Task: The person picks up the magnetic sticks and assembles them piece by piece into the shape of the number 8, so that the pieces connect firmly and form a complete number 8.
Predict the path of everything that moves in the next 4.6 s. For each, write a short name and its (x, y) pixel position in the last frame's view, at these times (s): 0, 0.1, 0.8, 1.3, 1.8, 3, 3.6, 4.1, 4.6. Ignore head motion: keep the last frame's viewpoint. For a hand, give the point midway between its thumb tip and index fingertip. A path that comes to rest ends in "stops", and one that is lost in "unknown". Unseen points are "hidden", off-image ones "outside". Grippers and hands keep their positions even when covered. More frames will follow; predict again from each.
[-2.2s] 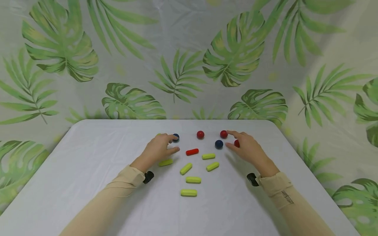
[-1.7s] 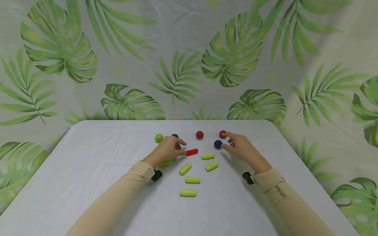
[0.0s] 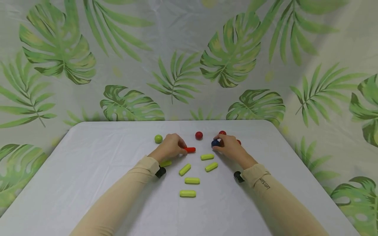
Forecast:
blue magnetic ball: (215, 144) (214, 143) (208, 144) (205, 145) stops
right hand: (216, 144) (215, 144) (209, 144) (206, 145) stops

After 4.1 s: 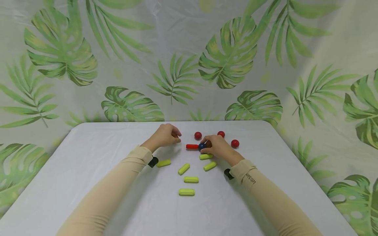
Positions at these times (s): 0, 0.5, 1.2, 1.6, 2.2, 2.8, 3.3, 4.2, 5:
blue magnetic ball: hidden (173, 139) (173, 139) (174, 139) (175, 139) (175, 138) (177, 140) (178, 144) (181, 147)
left hand: (183, 139) (175, 132) (176, 135) (176, 136) (179, 138) (179, 139) (181, 140) (182, 144) (184, 147)

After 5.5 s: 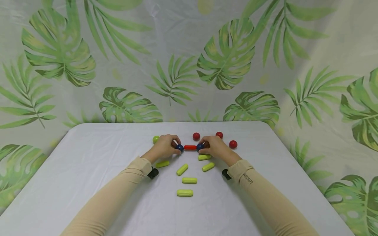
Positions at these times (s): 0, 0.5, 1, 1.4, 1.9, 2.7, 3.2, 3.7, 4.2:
left hand: (183, 149) (184, 148) (184, 148) (184, 148) (183, 147) (183, 146) (183, 146) (180, 146) (173, 151)
right hand: (201, 148) (201, 148) (201, 148) (201, 148) (201, 147) (191, 145) stops

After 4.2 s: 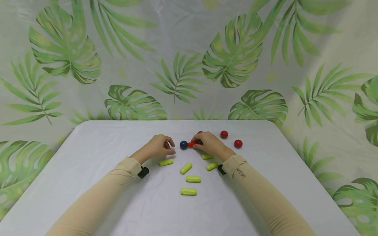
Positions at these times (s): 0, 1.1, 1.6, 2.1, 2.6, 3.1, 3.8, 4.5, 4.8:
yellow-green magnetic stick: (166, 162) (166, 162) (170, 161) (176, 155) (180, 153) stops
left hand: (177, 150) (169, 163) (173, 161) (179, 155) (183, 153) (184, 152) (185, 153) (183, 144) (186, 143)

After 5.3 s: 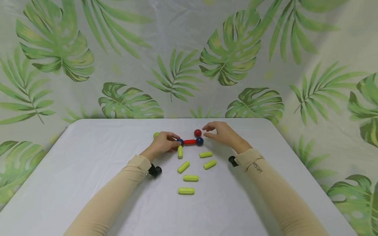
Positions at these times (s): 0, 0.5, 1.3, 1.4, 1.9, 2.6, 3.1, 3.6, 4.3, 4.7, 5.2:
red magnetic ball: (198, 133) (198, 133) (198, 133) (198, 133) (197, 133) (199, 132) (200, 131) (200, 131) (196, 139) (189, 147) (184, 154)
right hand: (205, 133) (214, 129) (199, 131) (198, 131) (198, 132) (200, 131) (201, 130) (202, 131) (197, 138) (191, 147) (185, 154)

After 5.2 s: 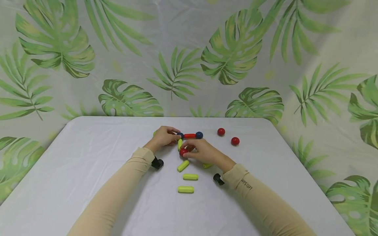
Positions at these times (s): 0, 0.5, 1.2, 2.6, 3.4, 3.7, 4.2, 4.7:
left hand: (183, 134) (183, 135) (183, 135) (183, 138) (186, 151) stops
right hand: (185, 153) (183, 154) (183, 152) (190, 156) (190, 161) stops

